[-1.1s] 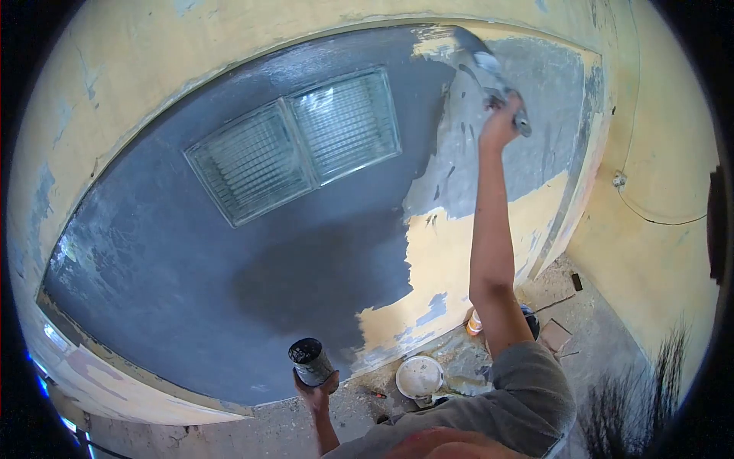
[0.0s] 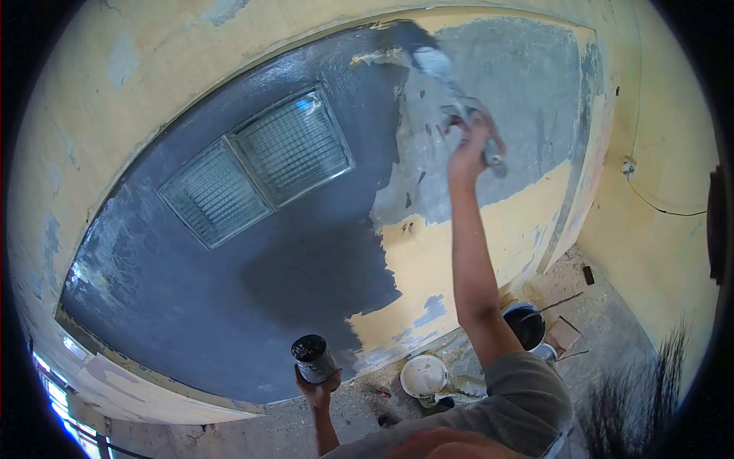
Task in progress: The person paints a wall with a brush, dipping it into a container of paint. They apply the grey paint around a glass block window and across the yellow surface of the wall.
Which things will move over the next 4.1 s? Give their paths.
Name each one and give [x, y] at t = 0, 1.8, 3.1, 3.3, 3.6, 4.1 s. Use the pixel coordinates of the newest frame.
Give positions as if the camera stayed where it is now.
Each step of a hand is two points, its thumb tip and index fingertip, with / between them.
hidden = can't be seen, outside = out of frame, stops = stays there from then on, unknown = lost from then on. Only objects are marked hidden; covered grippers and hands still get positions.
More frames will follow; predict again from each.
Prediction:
paint brush: [447, 86] [487, 352] [393, 404] [339, 413] [196, 376] [123, 343]
grey paint container: [314, 359] outside outside outside outside outside
left hand: [337, 372]/[312, 358] outside outside outside outside outside
right hand: [469, 113]/[460, 104] [482, 338]/[483, 338] [401, 409]/[410, 412] [345, 419]/[353, 423] [214, 389]/[214, 379] [127, 344]/[129, 340]

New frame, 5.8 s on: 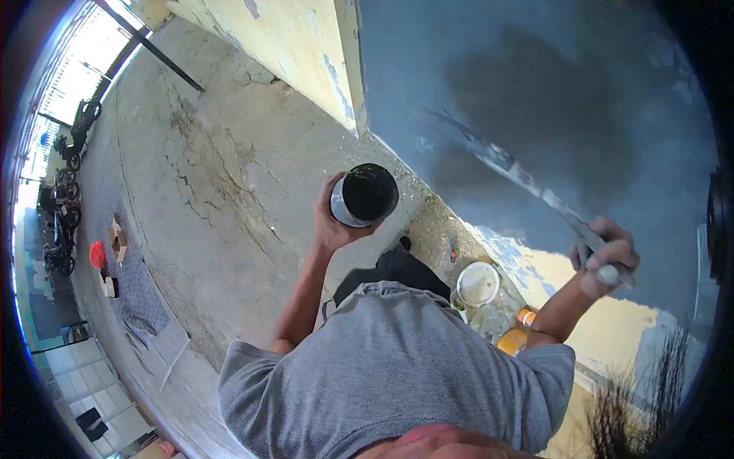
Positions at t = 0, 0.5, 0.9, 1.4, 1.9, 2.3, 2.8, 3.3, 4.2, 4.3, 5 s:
paint brush: [528, 184] [469, 73] [455, 19] [530, 96] hidden [638, 12] [578, 29] [578, 66] [604, 45] [572, 49] [431, 258]
grey paint container: [362, 196] [407, 120] [410, 78] [451, 53] [458, 49] [451, 54] [442, 63] [431, 63] [428, 69] [425, 66] [352, 82]
left hand: [378, 220]/[351, 176] [411, 142]/[405, 94] [405, 94]/[412, 59] [445, 72]/[452, 45] [452, 71]/[460, 45] [444, 75]/[455, 54] [432, 83]/[445, 61] [423, 85]/[434, 60] [421, 94]/[431, 66] [418, 93]/[427, 66] [350, 109]/[351, 75]
right hand: [602, 278]/[589, 258] [493, 82]/[491, 83] [479, 14]/[480, 22] [538, 148]/[538, 131] [644, 45]/[641, 31] [650, 57]/[642, 48] [562, 72]/[559, 60] [565, 109]/[563, 99] [582, 89]/[579, 78] [553, 79]/[551, 75] [425, 264]/[428, 263]

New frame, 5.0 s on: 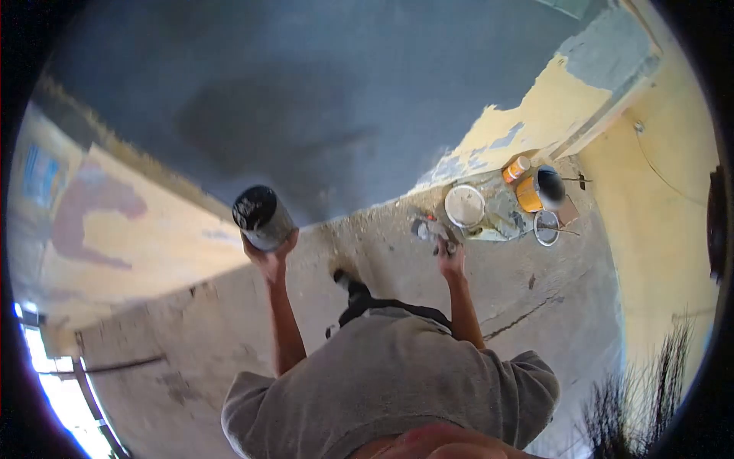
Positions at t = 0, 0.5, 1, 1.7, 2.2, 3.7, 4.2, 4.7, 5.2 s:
paint brush: [436, 233] [479, 320] [437, 343] [422, 395] outside [291, 295] [276, 286] [305, 251] [325, 213]
grey paint container: [263, 218] [341, 366] [333, 427] [327, 445] [337, 451] [239, 324] [217, 293] [214, 262] [274, 261]
left hand: [288, 233]/[254, 216] [375, 375]/[332, 359] [362, 434]/[324, 420] [346, 455]/[316, 438] [351, 458]/[323, 444] [254, 332]/[227, 314] [230, 308]/[210, 287] [224, 274]/[211, 255] [284, 270]/[273, 256]
right hand: [439, 240]/[439, 237] [477, 311]/[479, 317] [444, 337]/[444, 341] [468, 400]/[467, 385] outside [316, 266]/[316, 264] [303, 276]/[306, 270] [326, 268]/[317, 263] [333, 223]/[330, 218]

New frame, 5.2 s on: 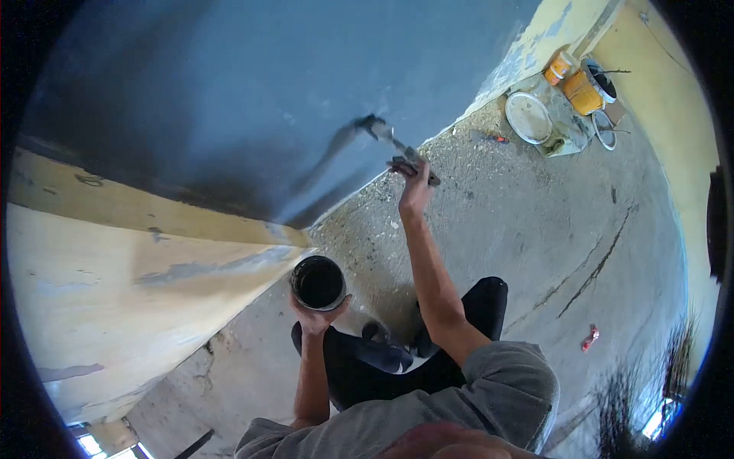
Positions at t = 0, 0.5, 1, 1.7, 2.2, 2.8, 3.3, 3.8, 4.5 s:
paint brush: [397, 143] [393, 181] [407, 187] [417, 137] [417, 128] [374, 145] [342, 164] [379, 213] [388, 214]
grey paint container: [318, 285] [327, 278] [317, 290] [313, 292] [317, 292] [312, 292] [308, 293] [303, 298] [308, 306]
left hand: [346, 297]/[312, 274] [353, 291]/[326, 271] [341, 299]/[311, 286] [340, 302]/[313, 284] [344, 302]/[314, 286] [338, 304]/[310, 286] [334, 304]/[306, 286] [329, 309]/[301, 293] [332, 314]/[307, 301]
right hand: [424, 157]/[410, 152] [414, 196]/[406, 189] [425, 198]/[415, 191] [443, 157]/[428, 147] [441, 147]/[429, 135] [408, 161]/[389, 148] [383, 183]/[362, 170] [409, 225]/[396, 220] [402, 221]/[394, 217]

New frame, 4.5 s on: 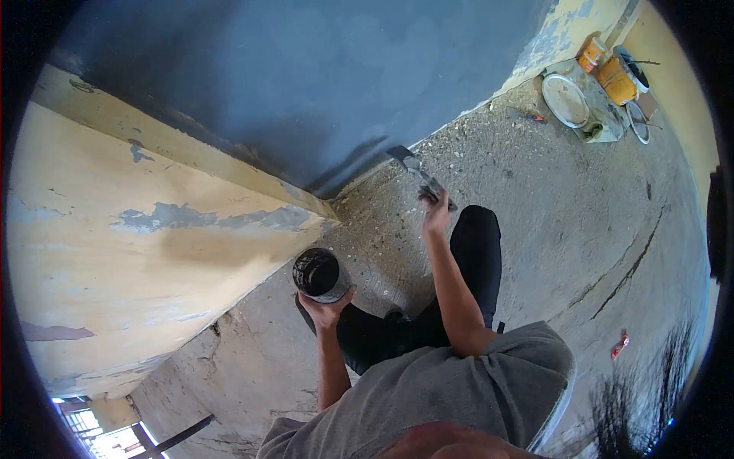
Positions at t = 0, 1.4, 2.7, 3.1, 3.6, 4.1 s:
paint brush: [423, 176] [365, 192] [270, 178] [176, 130] [275, 187] [188, 160]
grey paint container: [321, 275] [316, 270] [290, 299] [281, 303] stops
left hand: [350, 287]/[321, 270] [348, 285]/[309, 266] [322, 308]/[284, 290] [309, 313]/[275, 298] [308, 312]/[276, 298] [307, 307]/[275, 296]
right hand: [440, 185]/[430, 180] [378, 200]/[373, 197] [291, 184]/[276, 174] [210, 128]/[174, 128] [307, 211]/[281, 198] [228, 175]/[196, 172]

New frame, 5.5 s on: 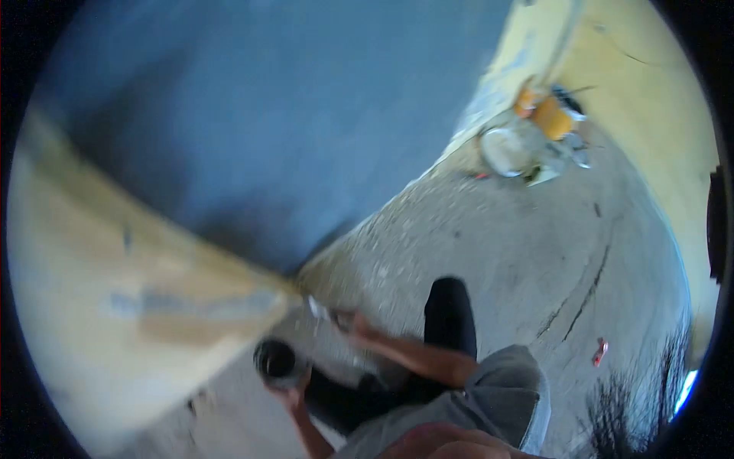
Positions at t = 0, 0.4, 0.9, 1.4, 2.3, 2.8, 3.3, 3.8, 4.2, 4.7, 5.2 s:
paint brush: [328, 313] [422, 321] hidden hidden [664, 50] [639, 23] [630, 9] hidden hidden hidden hidden
grey paint container: [280, 364] [230, 322] hidden hidden hidden hidden hidden hidden hidden hidden hidden
left hand: [303, 370]/[266, 358] [293, 369]/[208, 321] unknown
right hand: [332, 323]/[331, 311] [407, 312]/[406, 320] unknown

